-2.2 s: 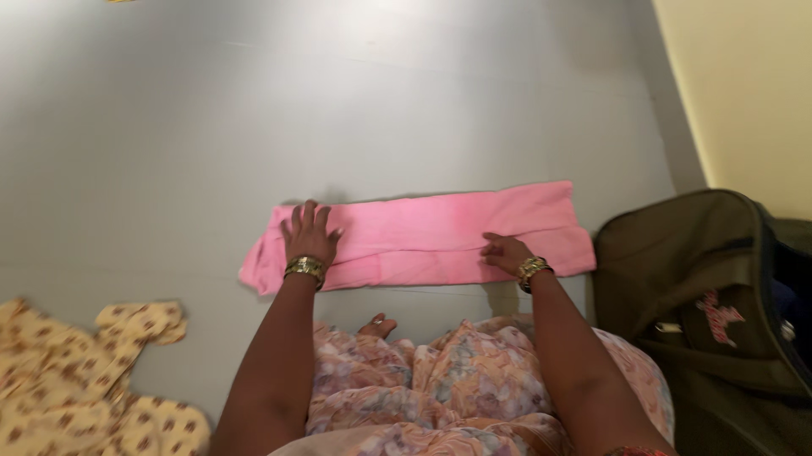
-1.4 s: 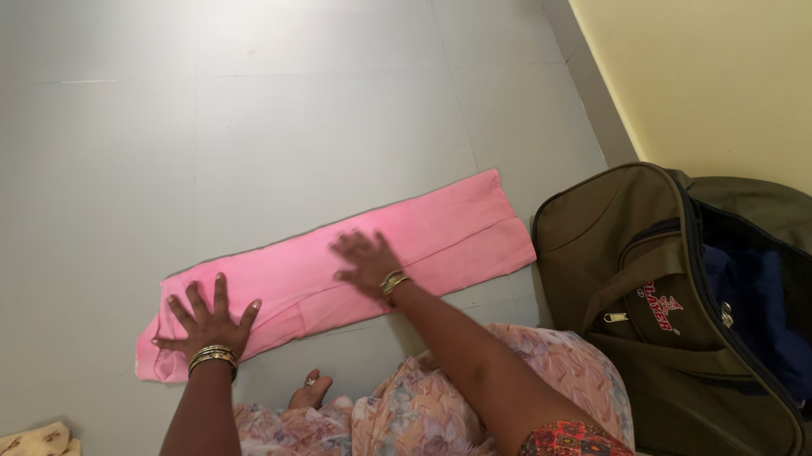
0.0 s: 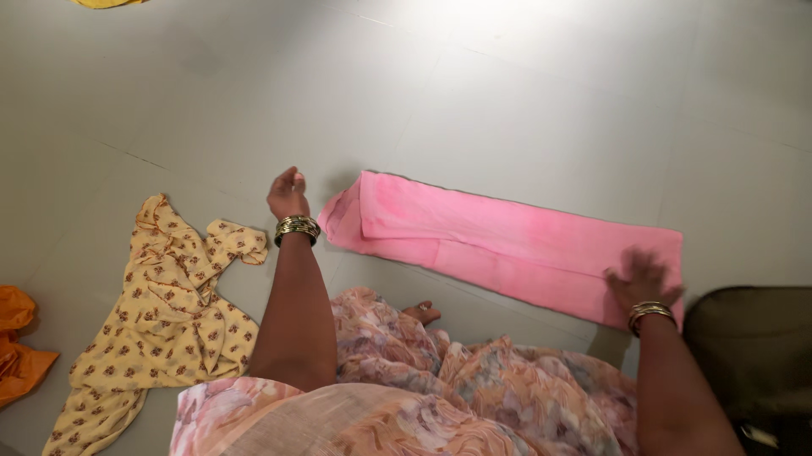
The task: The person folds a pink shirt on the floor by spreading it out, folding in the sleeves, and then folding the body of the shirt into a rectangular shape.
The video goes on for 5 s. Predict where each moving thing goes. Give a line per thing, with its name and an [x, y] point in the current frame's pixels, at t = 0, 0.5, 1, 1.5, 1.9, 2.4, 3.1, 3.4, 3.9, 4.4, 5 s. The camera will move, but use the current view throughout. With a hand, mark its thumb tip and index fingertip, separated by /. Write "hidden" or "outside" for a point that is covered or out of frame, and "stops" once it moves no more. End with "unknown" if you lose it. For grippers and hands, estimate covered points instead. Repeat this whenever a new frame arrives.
pink shirt: [501, 247] [501, 247] [501, 247] [501, 247] [501, 247] [471, 225] [463, 211] [464, 228] [443, 241] [454, 216] [463, 210]
left hand: [305, 175]/[299, 168] [358, 189]/[354, 192] [373, 194]/[350, 184] [300, 187]/[297, 184] [286, 191]/[285, 189] [280, 191]/[281, 191] [336, 184]/[335, 188] [350, 187]/[346, 190] [331, 183]/[325, 189] [316, 180]/[313, 184] [373, 188]/[367, 190]
right hand: [607, 259]/[643, 235] [581, 290]/[576, 270] [548, 314]/[557, 272] [582, 311]/[577, 298] [584, 262]/[587, 254] [407, 205]/[412, 197] [451, 213]/[450, 196] [435, 239]/[440, 216] [415, 289]/[400, 281] [447, 220]/[458, 191] [532, 348]/[528, 320]

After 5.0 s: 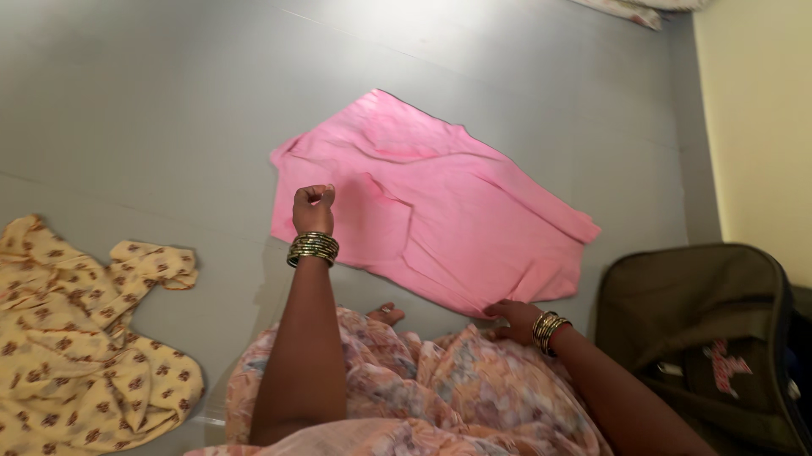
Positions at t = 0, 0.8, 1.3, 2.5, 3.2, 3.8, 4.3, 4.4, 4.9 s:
pink shirt: [429, 206] [450, 212] [456, 216] [463, 212] [463, 212] [462, 217] [444, 207] [434, 206] [437, 207]
left hand: [331, 188]/[324, 190] [357, 261]/[325, 218] [364, 209]/[346, 185] [356, 227]/[328, 196] [330, 210]/[316, 198] [294, 284]/[288, 266] [293, 269]/[267, 269] [292, 276]/[267, 270] [287, 294]/[275, 274]
right hand: [491, 334]/[484, 309] [504, 307]/[527, 267] [507, 249]/[530, 227] [482, 276]/[501, 241] [487, 260]/[507, 222] [535, 318]/[536, 282] [522, 293]/[522, 282] [496, 275]/[501, 254] [525, 268]/[539, 242]

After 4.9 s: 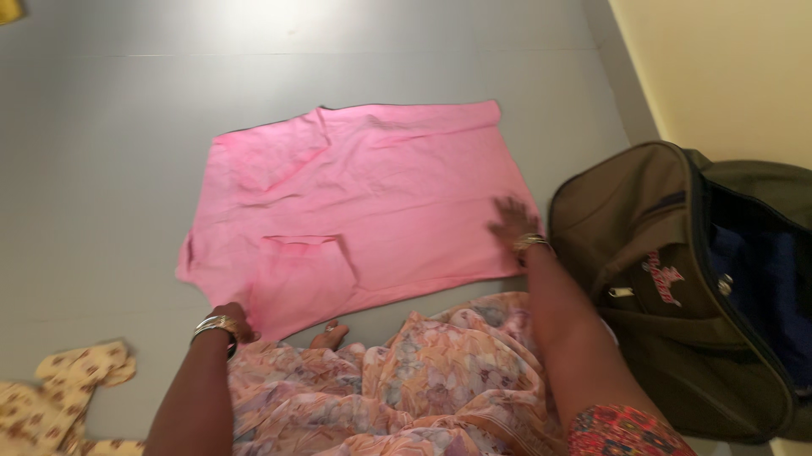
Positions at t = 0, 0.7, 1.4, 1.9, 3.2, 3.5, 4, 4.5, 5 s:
pink shirt: [362, 209] [368, 221] [355, 221] [353, 213] [364, 247] [364, 247] [357, 239] [337, 229] [340, 266]
left hand: [257, 339]/[242, 323] [240, 342]/[235, 335] [214, 288]/[207, 284] [207, 281]/[192, 278] [269, 299]/[254, 296] [245, 231]/[236, 233] [232, 198]/[222, 173] [209, 182]/[205, 178] [216, 272]/[206, 278]
right hand: [481, 230]/[489, 200] [525, 286]/[519, 272] [514, 204]/[517, 201] [497, 197]/[507, 194] [470, 279]/[465, 242] [474, 277]/[464, 246] [476, 152]/[465, 142] [471, 133]/[465, 128] [509, 218]/[502, 208]

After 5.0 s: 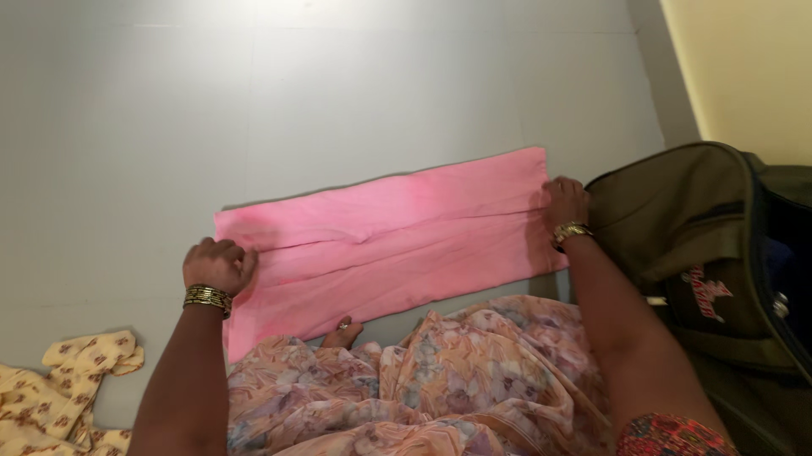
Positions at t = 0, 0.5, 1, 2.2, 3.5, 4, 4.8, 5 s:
pink shirt: [391, 247] [389, 231] [389, 231] [405, 222] [393, 237] [393, 237] [393, 237] [408, 238]
left hand: [253, 252]/[244, 258] [312, 252]/[279, 220] [320, 233]/[286, 201] [237, 231]/[238, 230] [265, 242]/[237, 217] [294, 251]/[262, 221] [273, 248]/[255, 230] [279, 269]/[268, 246]
right hand: [546, 201]/[539, 189] [375, 238]/[372, 208] [496, 184]/[515, 157] [493, 185]/[512, 161] [491, 183]/[510, 157] [420, 195]/[434, 164] [526, 208]/[523, 195] [537, 221]/[526, 209]

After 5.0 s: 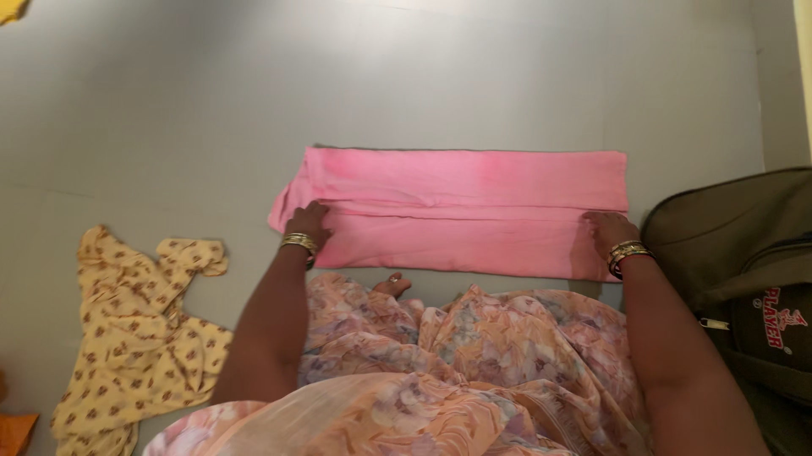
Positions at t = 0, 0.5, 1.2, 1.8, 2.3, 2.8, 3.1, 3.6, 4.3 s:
pink shirt: [457, 213] [447, 213] [451, 159] stops
left hand: [332, 231]/[327, 209] [323, 220]/[315, 214] [343, 216]/[329, 185] [353, 217]/[334, 182] [352, 181]/[327, 157] [359, 202]/[347, 169] [354, 205]/[336, 169] [346, 205]/[324, 169] [348, 205]/[326, 168]
right hand: [590, 232]/[580, 219] [594, 225]/[597, 219] [478, 225]/[495, 192] [526, 210]/[542, 179] [532, 211]/[544, 183] [526, 204]/[540, 174] [535, 190]/[558, 160] [545, 167]/[577, 144] [521, 153]/[550, 128]

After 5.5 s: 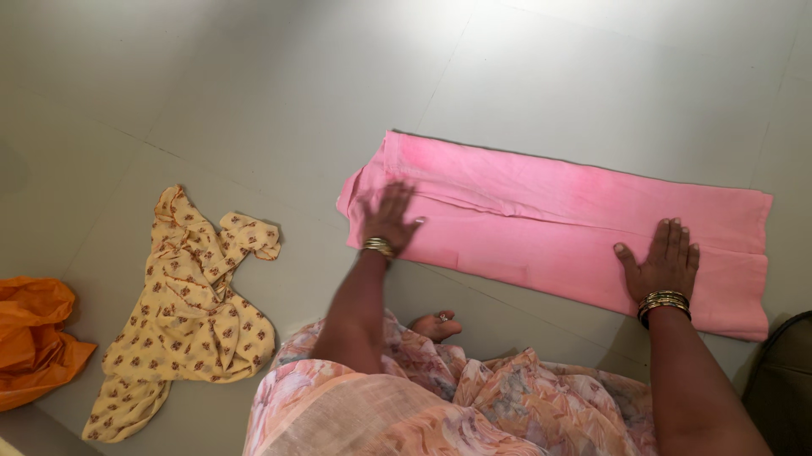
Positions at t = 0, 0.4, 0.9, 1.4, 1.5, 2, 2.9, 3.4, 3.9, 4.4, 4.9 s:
pink shirt: [556, 229] [556, 229] [556, 229] [556, 229] [556, 229] [504, 211] [466, 206] stops
left hand: [429, 220]/[418, 184] [430, 203]/[410, 167] [450, 229]/[430, 179] [442, 230]/[415, 175] [443, 231]/[416, 176] [448, 233]/[421, 181] [443, 234]/[418, 191] [507, 271]/[497, 231] [498, 279]/[504, 246] [503, 278]/[508, 248] [513, 274]/[521, 245]
right hand: [618, 245]/[669, 218] [613, 237]/[668, 211] [621, 231]/[668, 203] [677, 240]/[751, 222] [705, 234]/[799, 232] [717, 229]/[755, 222] [535, 279]/[572, 219] unknown

